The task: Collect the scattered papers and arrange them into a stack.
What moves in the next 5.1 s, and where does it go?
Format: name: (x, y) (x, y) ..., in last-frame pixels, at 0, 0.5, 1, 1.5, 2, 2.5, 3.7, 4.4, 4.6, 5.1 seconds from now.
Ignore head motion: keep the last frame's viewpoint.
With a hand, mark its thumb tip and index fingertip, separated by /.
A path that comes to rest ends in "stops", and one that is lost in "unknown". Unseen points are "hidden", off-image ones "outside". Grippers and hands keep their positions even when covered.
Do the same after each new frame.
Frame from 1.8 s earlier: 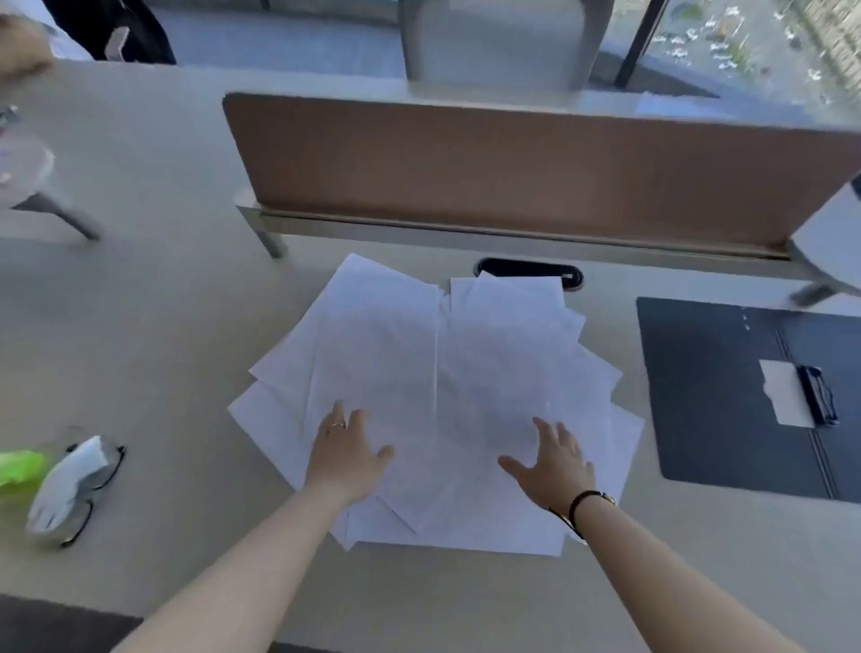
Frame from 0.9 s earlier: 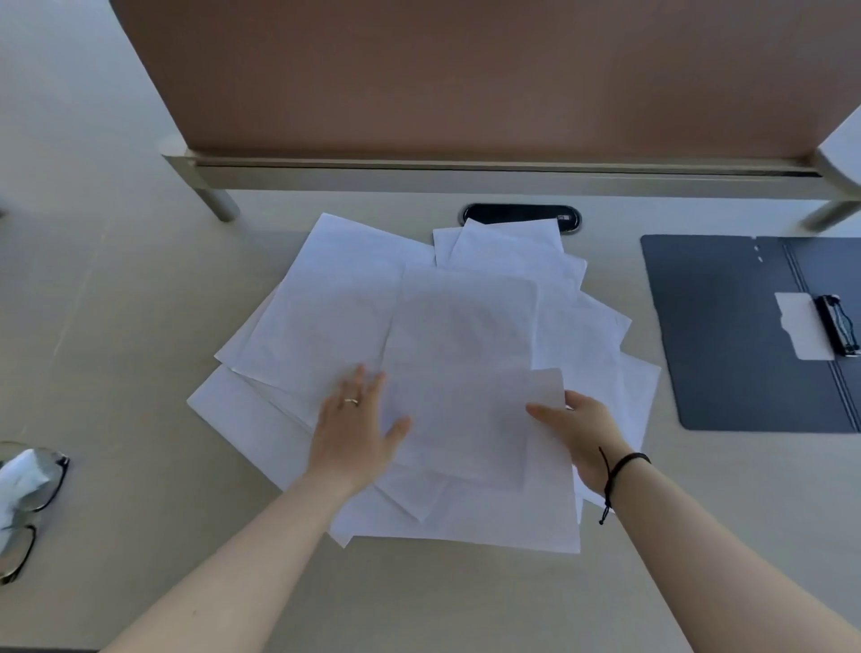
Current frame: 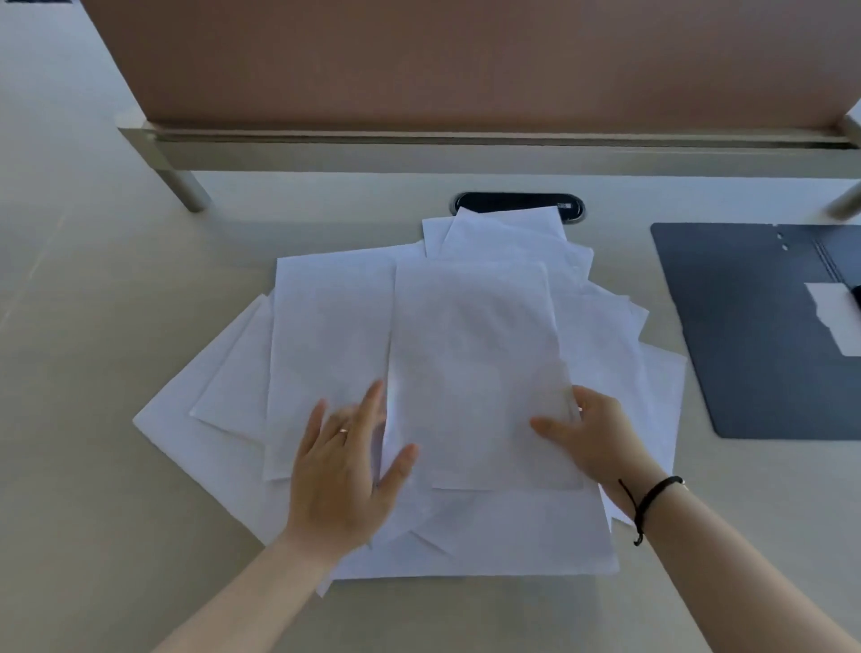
white paper sheets: (444, 397) (466, 418) (456, 443) (460, 445) (448, 457) (453, 454) (471, 460) (469, 483) (472, 483) (445, 465)
left hand: (409, 441)/(374, 384) (429, 399)/(363, 326) (361, 435)/(301, 369) (359, 401)/(319, 339) (371, 413)/(325, 333) (399, 392)/(361, 331) (371, 422)/(325, 360) (407, 428)/(352, 348) (412, 427)/(353, 346) (363, 388)/(351, 388)
right hand: (534, 423)/(531, 408) (540, 407)/(547, 412) (570, 425)/(583, 386) (560, 413)/(596, 356) (524, 442)/(565, 363) (505, 435)/(554, 360) (556, 434)/(610, 355) (511, 459)/(558, 368) (516, 452)/(570, 368) (546, 435)/(602, 389)

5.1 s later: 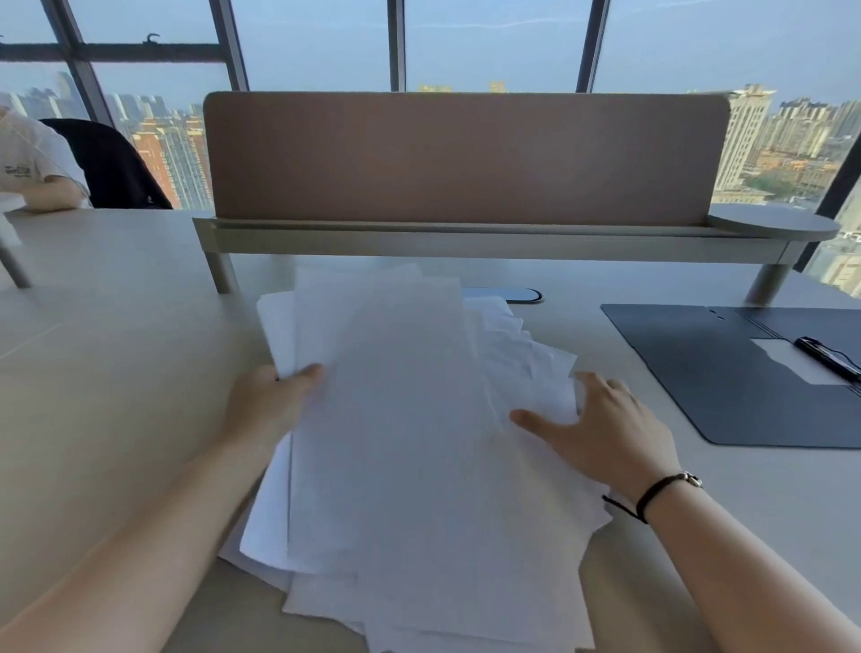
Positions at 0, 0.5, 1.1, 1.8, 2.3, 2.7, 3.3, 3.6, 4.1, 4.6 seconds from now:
white paper sheets: (410, 464) (408, 463) (424, 459) (437, 464) (433, 475) (448, 475) (421, 420) (420, 421) (424, 430) (399, 414)
left hand: (333, 366)/(322, 380) (314, 363)/(316, 371) (317, 362)/(327, 361) (329, 361)/(341, 361) (344, 370)/(338, 390) (385, 408)/(378, 393) (298, 358)/(299, 344) (302, 356)/(320, 344) (346, 380)/(339, 362) (301, 352)/(292, 335)
right hand: (513, 410)/(570, 390) (543, 424)/(567, 368) (575, 378)/(558, 374) (596, 364)/(586, 368) (540, 406)/(530, 391) (551, 396)/(544, 399) (572, 367)/(535, 363) (570, 418)/(521, 385) (516, 465)/(500, 451) (472, 530)/(484, 531)

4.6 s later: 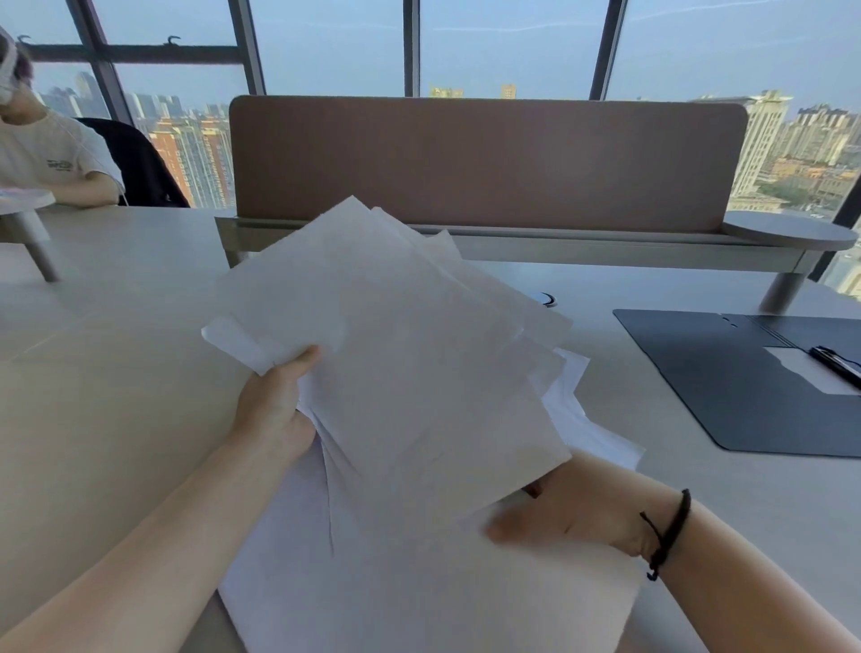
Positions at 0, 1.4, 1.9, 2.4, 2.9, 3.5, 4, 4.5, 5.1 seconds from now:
white paper sheets: (417, 411) (423, 453) (450, 454) (401, 399) (412, 403) (449, 440) (424, 426) (396, 411) (399, 395)
left hand: (322, 349)/(312, 333) (360, 366)/(378, 362) (389, 406)/(407, 392) (334, 379)/(329, 373) (307, 354)/(330, 343) (378, 385)/(381, 386) (352, 370)/(355, 360) (299, 346)/(305, 342) (323, 354)/(331, 336)
right hand: (488, 524)/(501, 525) (555, 361)/(515, 377) (555, 379)/(539, 385) (563, 386)/(576, 414) (566, 420)/(600, 436) (553, 395)/(541, 399) (547, 432)/(531, 450) (571, 410)/(567, 438) (564, 395)/(538, 395)

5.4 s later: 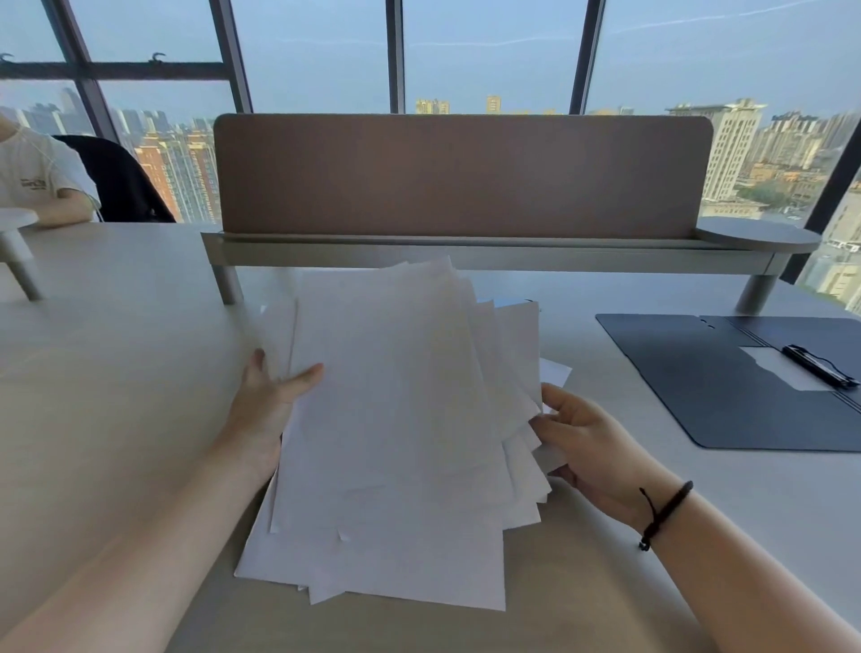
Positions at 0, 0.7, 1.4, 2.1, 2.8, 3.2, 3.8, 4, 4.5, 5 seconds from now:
white paper sheets: (397, 431) (398, 402) (417, 390) (426, 465) (417, 408) (420, 201) (437, 275) (450, 236) (438, 322) (430, 276)
left hand: (324, 363)/(287, 341) (302, 358)/(309, 350) (327, 356)/(343, 357) (371, 366)/(369, 377) (338, 333)/(346, 323) (326, 189)/(315, 177) (323, 142)/(314, 134) (321, 107)/(309, 100) (353, 183)/(346, 170) (364, 294)/(358, 291)
right hand: (525, 428)/(498, 410) (569, 381)/(553, 365) (484, 455)/(469, 446) (501, 424)/(487, 423) (498, 392)/(488, 379) (546, 253)/(535, 242) (535, 203)/(531, 196) (531, 255)/(532, 249) (526, 245)/(529, 232) (502, 276)/(502, 284)

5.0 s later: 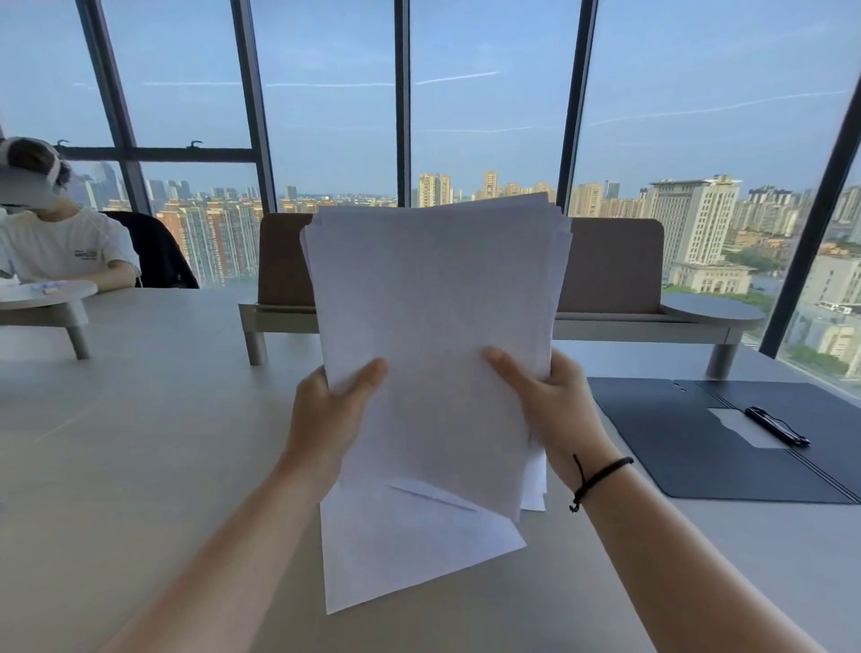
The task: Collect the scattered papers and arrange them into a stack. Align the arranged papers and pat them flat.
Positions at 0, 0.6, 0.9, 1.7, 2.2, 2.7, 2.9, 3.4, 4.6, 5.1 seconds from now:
white paper sheets: (437, 353) (446, 406) (453, 393) (453, 402) (457, 406) (388, 416) (390, 427) (390, 438) (427, 450) (438, 480)
left hand: (387, 365)/(381, 362) (388, 378)/(400, 384) (401, 416)/(406, 413) (405, 329)/(409, 306) (404, 393)/(414, 384) (346, 407)/(348, 415) (339, 426)/(344, 420) (334, 418)/(344, 413) (360, 419)/(367, 410) (382, 429)/(394, 431)
right hand: (490, 354)/(490, 359) (507, 376)/(496, 412) (506, 400)/(494, 435) (530, 308)/(514, 262) (523, 320)/(511, 278) (516, 443)/(550, 428) (489, 464)/(523, 436) (481, 514)/(505, 450) (526, 439)/(523, 420) (512, 436)/(513, 414)

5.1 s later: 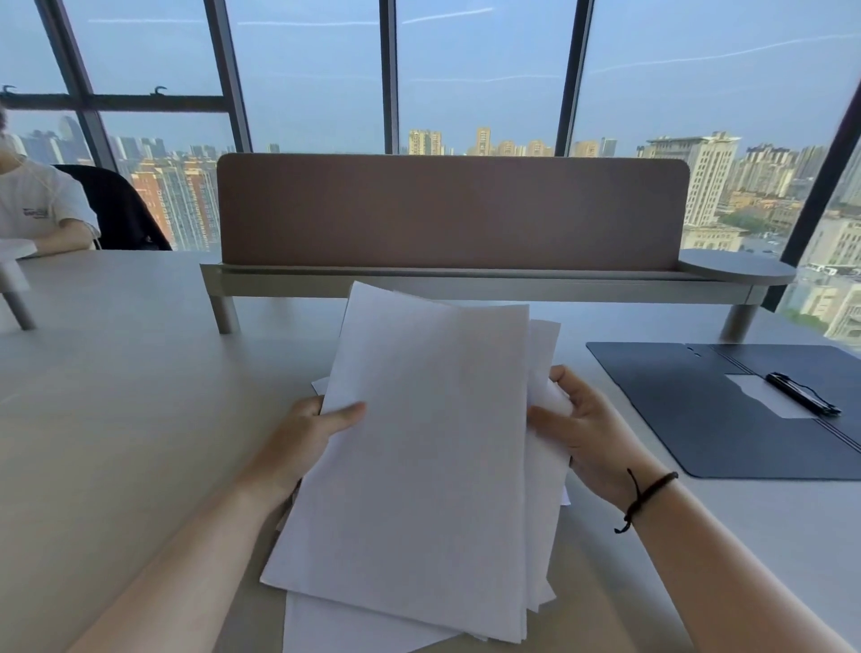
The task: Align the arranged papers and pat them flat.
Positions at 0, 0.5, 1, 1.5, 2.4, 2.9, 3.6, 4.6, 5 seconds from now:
white paper sheets: (430, 464) (406, 428) (394, 458) (401, 471) (413, 477) (402, 463) (398, 473) (381, 480) (376, 478)
left hand: (364, 407)/(378, 408) (331, 384)/(323, 369) (326, 398)/(316, 407) (318, 412)/(315, 427) (329, 408)/(331, 418) (315, 397)/(330, 395) (314, 399)/(315, 405) (311, 397)/(320, 401) (306, 400)/(313, 402)
right hand: (518, 413)/(519, 388) (549, 393)/(540, 384) (480, 491)/(470, 465) (496, 430)/(534, 408) (482, 451)/(531, 430) (525, 425)/(533, 431) (547, 400)/(559, 437) (507, 428)/(487, 435) (462, 378)/(478, 392)

